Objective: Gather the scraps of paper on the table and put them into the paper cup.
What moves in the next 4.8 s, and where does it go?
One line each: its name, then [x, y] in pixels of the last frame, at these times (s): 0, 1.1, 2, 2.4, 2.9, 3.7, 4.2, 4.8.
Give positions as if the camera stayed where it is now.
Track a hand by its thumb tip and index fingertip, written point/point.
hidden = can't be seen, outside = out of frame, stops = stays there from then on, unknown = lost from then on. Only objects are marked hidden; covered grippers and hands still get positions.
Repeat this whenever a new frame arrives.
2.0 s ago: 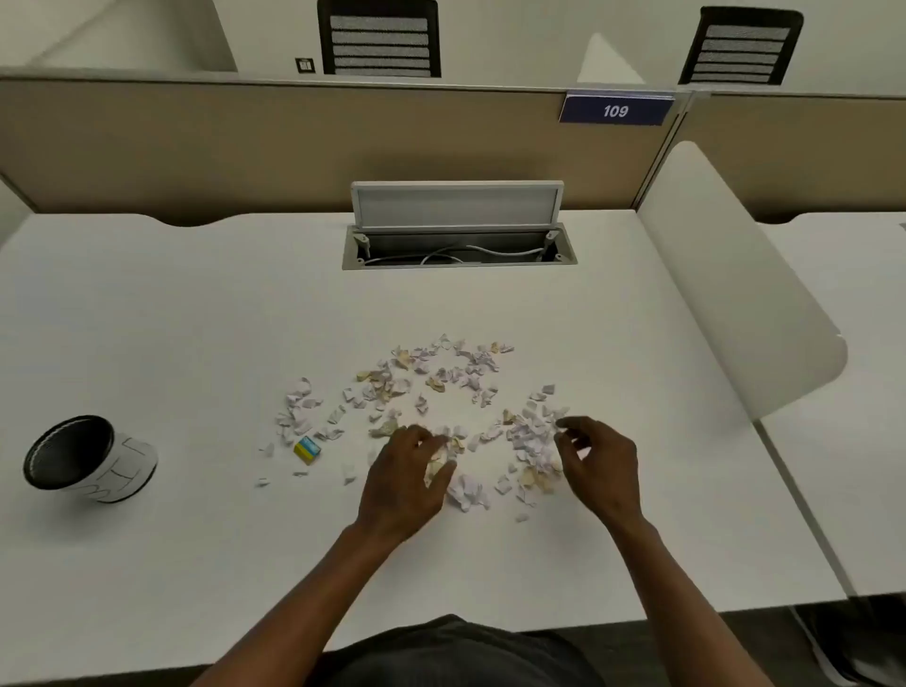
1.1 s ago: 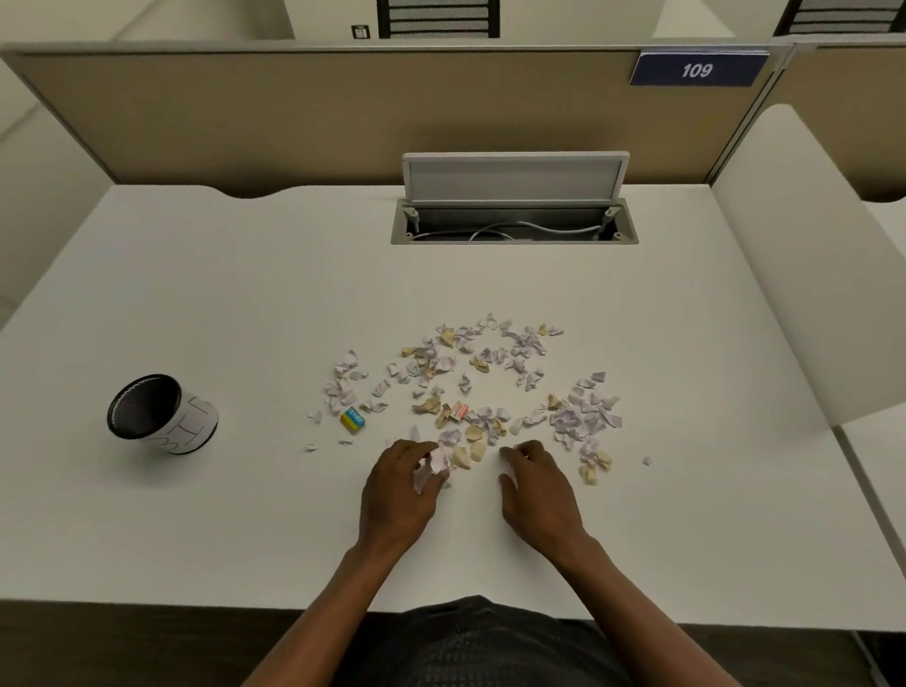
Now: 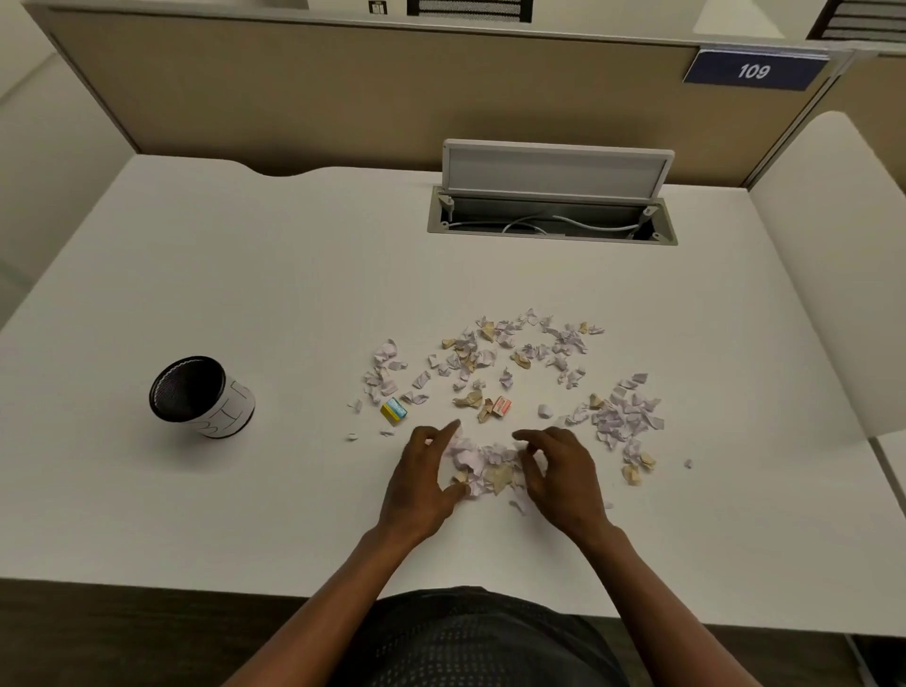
bunch of white and yellow paper scraps: [487, 469] [494, 464] [389, 404] [231, 355] [179, 380] [197, 395] stops
tiny white paper scrap: hidden hidden hidden hidden hidden hidden [288, 335] [255, 346]
left hand: [469, 483]/[456, 421] [486, 486]/[482, 439] [380, 415]/[371, 386] [215, 375]/[205, 343] [170, 391]/[162, 372] [150, 394]/[158, 369] [311, 457]/[297, 420] [313, 463]/[291, 421]
right hand: [524, 453]/[515, 434] [491, 491]/[499, 434] [383, 424]/[383, 396] [231, 381]/[225, 357] [177, 395]/[178, 367] [206, 358]/[190, 356] [302, 343]/[297, 319] [261, 346]/[260, 345]

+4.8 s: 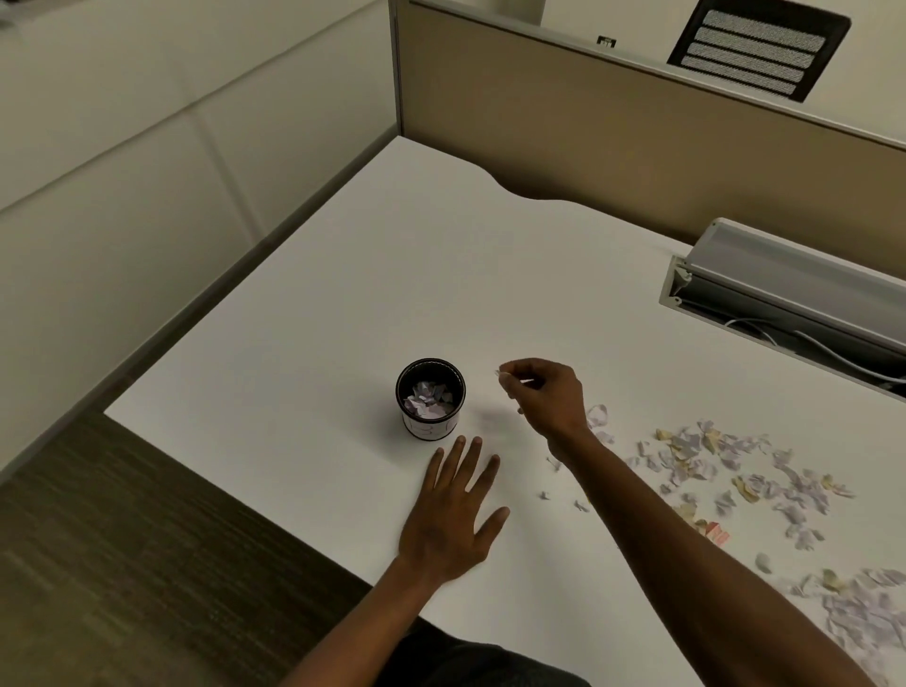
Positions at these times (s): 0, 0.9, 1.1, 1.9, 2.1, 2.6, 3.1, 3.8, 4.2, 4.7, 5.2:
bunch of paper scraps with a rainbow-striped piece: [596, 425] [596, 425] [628, 465] [598, 476] [590, 473] [584, 483] [575, 489] [589, 480] [583, 486] [580, 486] [566, 458]
left hand: [503, 507]/[491, 453] [527, 489]/[515, 443] [617, 468]/[610, 417] [551, 474]/[547, 448] [552, 487]/[553, 461] [572, 483]/[562, 434] [533, 553]/[541, 449] [554, 529]/[552, 436] [566, 518]/[584, 440] [569, 513]/[570, 473] [560, 485]/[559, 434]
right hand: [503, 374]/[502, 372] [638, 514]/[633, 504] [707, 588]/[700, 573] [652, 500]/[645, 448] [616, 502]/[609, 456] [618, 493]/[609, 460] [568, 539]/[592, 483] [576, 514]/[625, 445] [574, 520]/[584, 454] [570, 509]/[582, 470] [567, 488]/[572, 446]

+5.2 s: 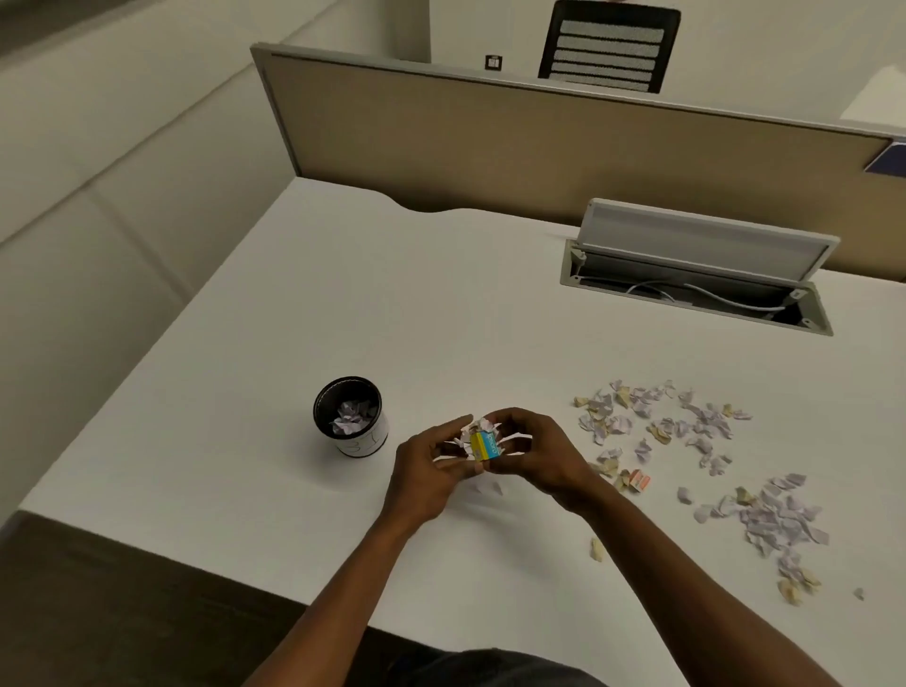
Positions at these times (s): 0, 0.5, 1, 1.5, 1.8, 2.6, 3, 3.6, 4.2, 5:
bunch of paper scraps with a rainbow-striped piece: [481, 441] [362, 385] [347, 401] [355, 417] stops
bunch of paper scraps with an orange piece: [621, 475] [621, 475] [621, 475] [621, 475] [621, 475] [621, 475] [621, 475] [584, 509] [594, 519] [589, 522]
left hand: [481, 467]/[472, 420] [363, 412]/[347, 372] [355, 423]/[337, 380] [372, 431]/[354, 393] [439, 457]/[433, 431] [567, 523]/[568, 484] [543, 495]/[539, 460] [556, 513]/[554, 473] [591, 532]/[582, 478] [581, 535]/[592, 503]
right hand: [485, 468]/[485, 429] [366, 408]/[362, 364] [372, 409]/[350, 382] [375, 395]/[360, 371] [518, 426]/[505, 418] [603, 533]/[596, 502] [595, 522]/[576, 480] [623, 502]/[609, 464] [621, 520]/[635, 477] [591, 533]/[589, 504]

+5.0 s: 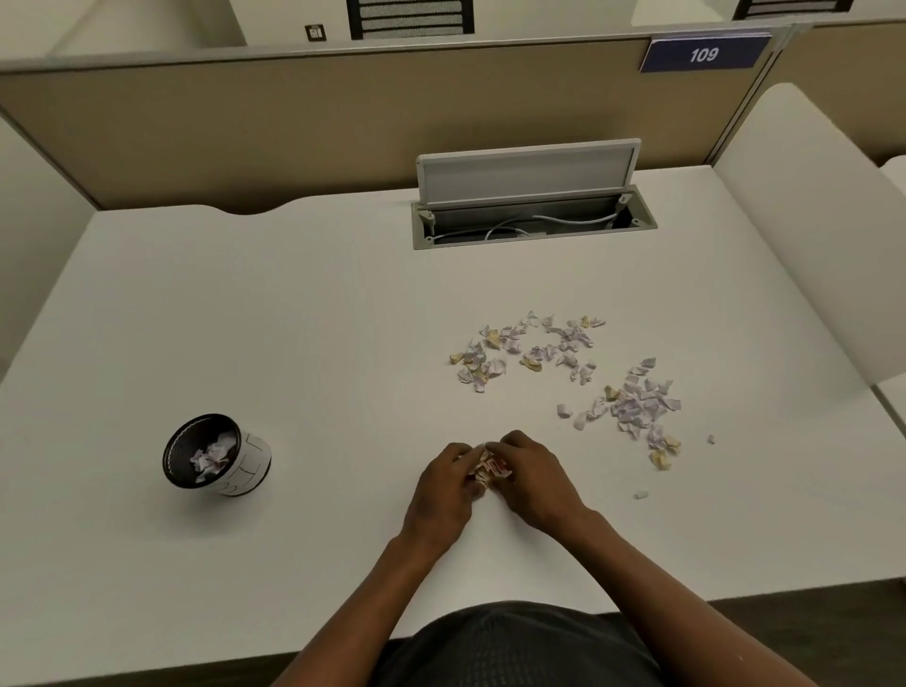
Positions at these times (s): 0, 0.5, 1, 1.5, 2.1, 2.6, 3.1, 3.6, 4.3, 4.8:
bunch of paper scraps with an orange piece: [488, 466] [457, 453] [358, 406] [200, 435] [208, 455] stops
bunch of mostly white paper scraps: [638, 411] [638, 411] [638, 411] [638, 411] [638, 411] [638, 411] [635, 418] [609, 416] [584, 455] [592, 459]
left hand: [480, 481]/[484, 448] [468, 460]/[458, 440] [361, 409]/[349, 391] [197, 438]/[184, 429] [265, 448]/[254, 419] [477, 476]/[474, 456] [522, 460]/[529, 449] [581, 424]/[587, 397] [571, 451]/[578, 430] [561, 463]/[565, 430]
right hand: [487, 476]/[481, 450] [464, 466]/[456, 444] [367, 421]/[353, 395] [209, 448]/[204, 433] [318, 422]/[302, 417] [550, 455]/[544, 444] [656, 471]/[668, 442] [619, 442]/[619, 400] [603, 453]/[585, 427] [634, 468]/[612, 424]

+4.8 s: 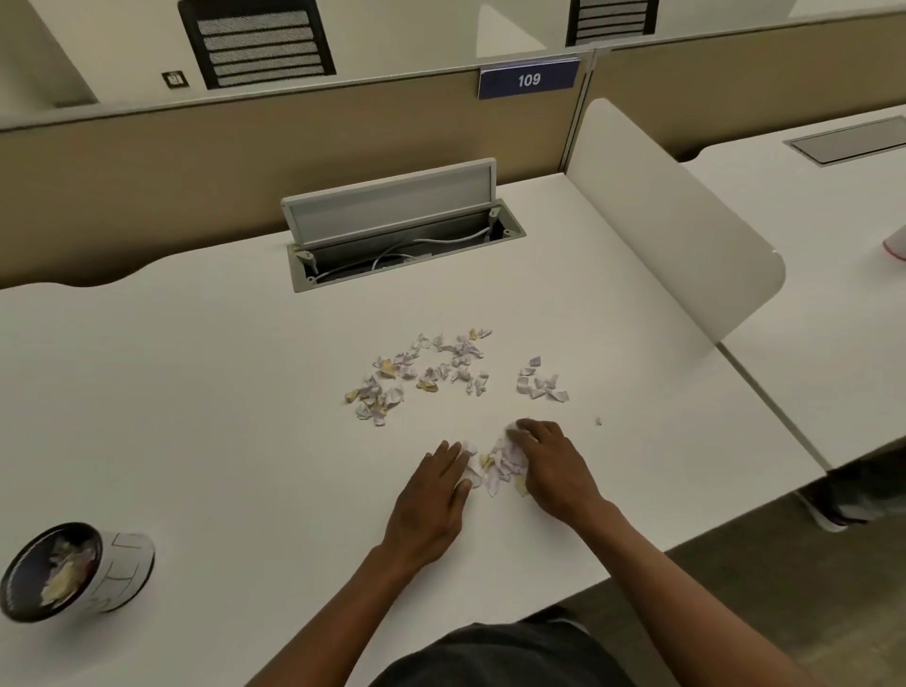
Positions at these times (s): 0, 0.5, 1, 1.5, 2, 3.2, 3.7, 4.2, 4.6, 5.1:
bunch of mostly white paper scraps: [498, 465] [497, 477] [497, 478] [480, 469] [443, 454] [48, 549] [59, 567] stops
bunch of white and cream paper scraps: [378, 391] [378, 391] [378, 391] [378, 391] [378, 391] [378, 391] [378, 391] [378, 391] [380, 388] [388, 415]
left hand: [465, 478]/[465, 444] [456, 468]/[464, 441] [488, 512]/[473, 438] [471, 473]/[478, 463] [440, 460]/[433, 441] [19, 580]/outside [23, 606]/[28, 562] [108, 540]/[126, 518] [361, 425]/[359, 397] [376, 456]/[380, 434]
right hand: [535, 465]/[510, 427] [532, 476]/[512, 439] [498, 517]/[515, 441] [482, 481]/[486, 474] [440, 474]/[437, 454] [34, 562]/[19, 531] [80, 547]/[47, 548] [328, 473]/[313, 465] [466, 471]/[460, 452] [431, 441]/[421, 426]

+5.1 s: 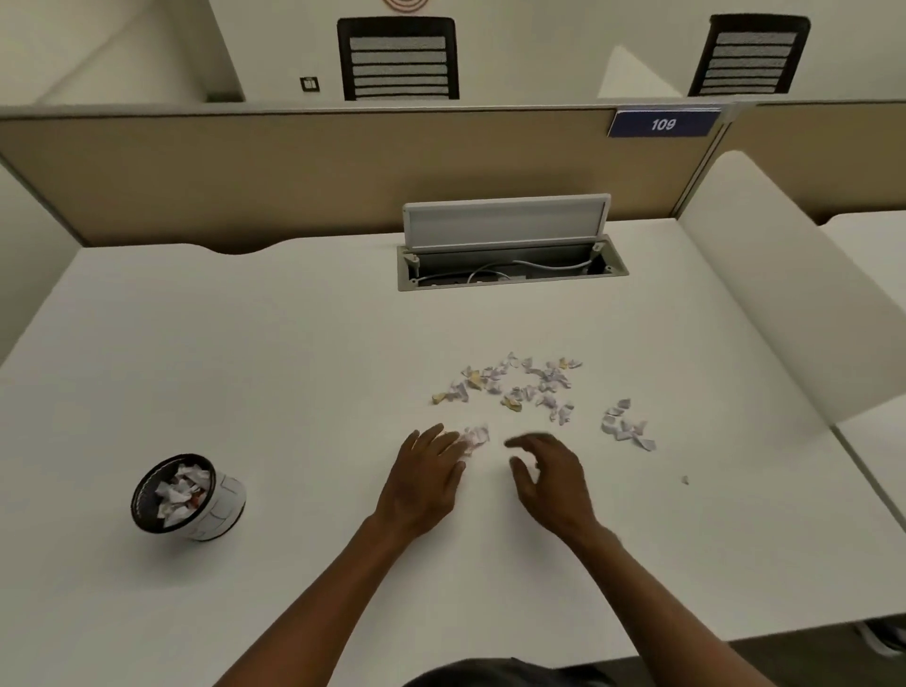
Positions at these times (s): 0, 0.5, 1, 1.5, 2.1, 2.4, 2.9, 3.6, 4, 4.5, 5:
bunch of white and cream paper scraps: [469, 425] [446, 429] [467, 437] [473, 437] [465, 443] [466, 448] [446, 443] [271, 424] [161, 463] [158, 495] [158, 495]
left hand: [458, 462]/[463, 442] [404, 449]/[406, 428] [445, 428]/[441, 398] [449, 448]/[446, 414] [466, 471]/[442, 415] [457, 464]/[450, 434] [436, 459]/[435, 434] [269, 436]/[257, 414] [159, 476]/[141, 460] [143, 509]/[120, 476] [172, 508]/[164, 478]
right hand: [515, 460]/[507, 443] [454, 427]/[449, 420] [502, 420]/[488, 392] [518, 433]/[501, 410] [474, 476]/[466, 406] [463, 467]/[460, 432] [445, 465]/[443, 442] [280, 443]/[269, 425] [178, 478]/[174, 456] [177, 482]/[153, 465] [270, 455]/[245, 435]

